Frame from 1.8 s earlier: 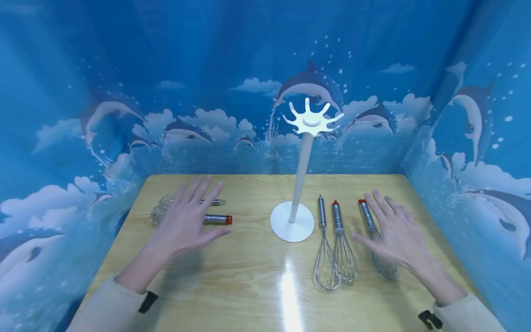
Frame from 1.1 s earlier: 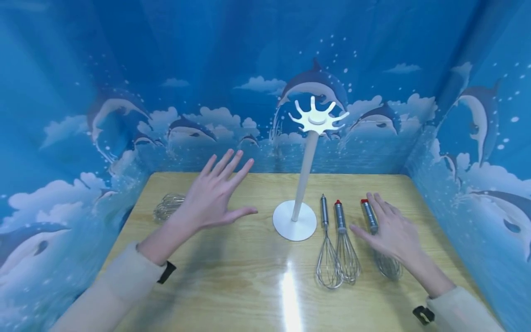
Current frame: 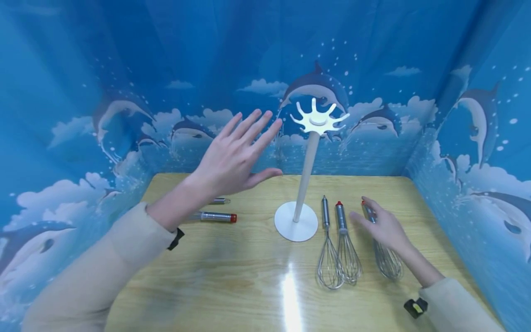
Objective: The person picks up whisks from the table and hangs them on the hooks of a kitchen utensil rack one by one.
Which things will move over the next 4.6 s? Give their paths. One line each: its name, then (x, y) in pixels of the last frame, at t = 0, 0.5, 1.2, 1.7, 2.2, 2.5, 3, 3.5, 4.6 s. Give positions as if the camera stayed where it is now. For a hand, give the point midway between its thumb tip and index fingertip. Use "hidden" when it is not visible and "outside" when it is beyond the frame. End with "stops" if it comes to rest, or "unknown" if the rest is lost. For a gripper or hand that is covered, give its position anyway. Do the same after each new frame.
left hand: (280, 149) (291, 130) (303, 126) (307, 127) stops
right hand: (358, 204) (360, 202) (358, 204) (353, 207) (349, 209) (345, 211) stops

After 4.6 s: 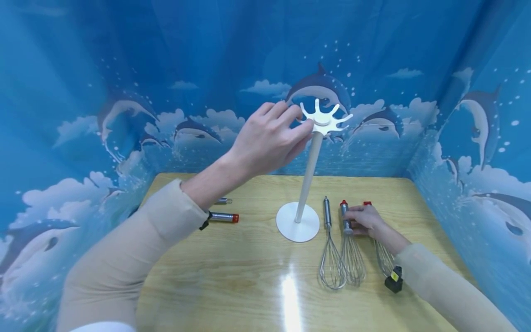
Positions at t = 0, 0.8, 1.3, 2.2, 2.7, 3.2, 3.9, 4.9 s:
large steel whisk with red cap: (349, 237) (352, 231) (353, 229) (356, 221) (355, 217) (353, 213) (352, 209) (357, 202)
right hand: (346, 214) (348, 206) (350, 202) (354, 191) (354, 186) (353, 182) (353, 176) (356, 168)

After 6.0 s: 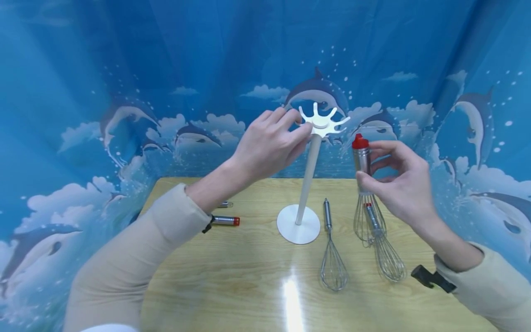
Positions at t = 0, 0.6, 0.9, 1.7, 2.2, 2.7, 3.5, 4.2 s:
large steel whisk with red cap: (365, 190) (369, 185) (370, 182) (372, 181) (369, 182) (364, 182) (350, 181) (340, 181)
right hand: (363, 160) (362, 154) (361, 151) (358, 147) (354, 148) (350, 151) (344, 152) (337, 153)

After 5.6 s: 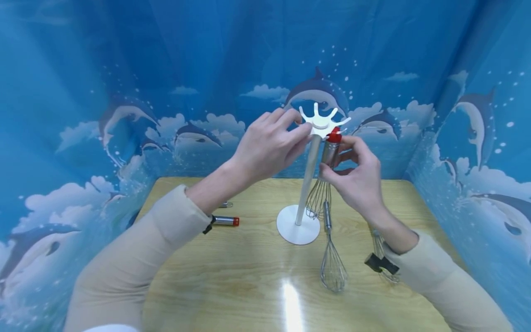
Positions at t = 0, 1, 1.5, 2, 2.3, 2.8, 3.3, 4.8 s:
right hand: (327, 153) (325, 153) (325, 155) (327, 159) (330, 161) (335, 164) (340, 171) (341, 186)

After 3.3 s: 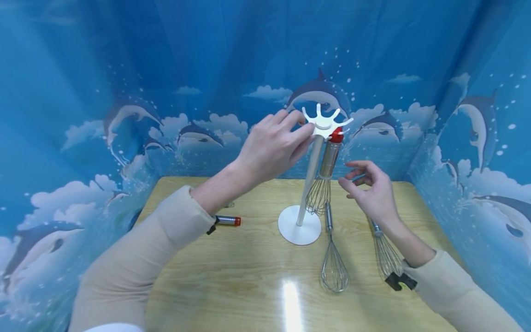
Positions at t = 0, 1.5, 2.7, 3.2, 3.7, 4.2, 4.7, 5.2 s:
right hand: (342, 171) (343, 186) (333, 204) (331, 207) (330, 210) stops

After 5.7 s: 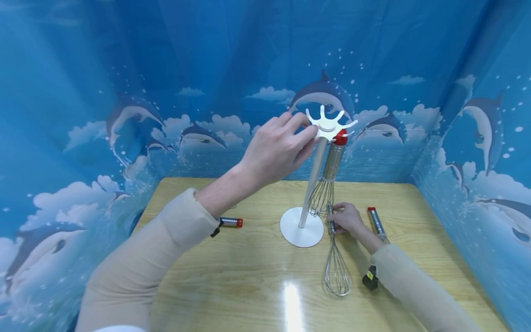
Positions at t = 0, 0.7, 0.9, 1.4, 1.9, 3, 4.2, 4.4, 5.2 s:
slim all-steel whisk: (334, 244) (337, 243) (338, 242) (339, 241) (339, 240) (341, 236) (341, 228) (341, 227) (343, 224)
right hand: (331, 215) (334, 213) (334, 211) (335, 208) (336, 204) (338, 198) (341, 189) (341, 188) (344, 184)

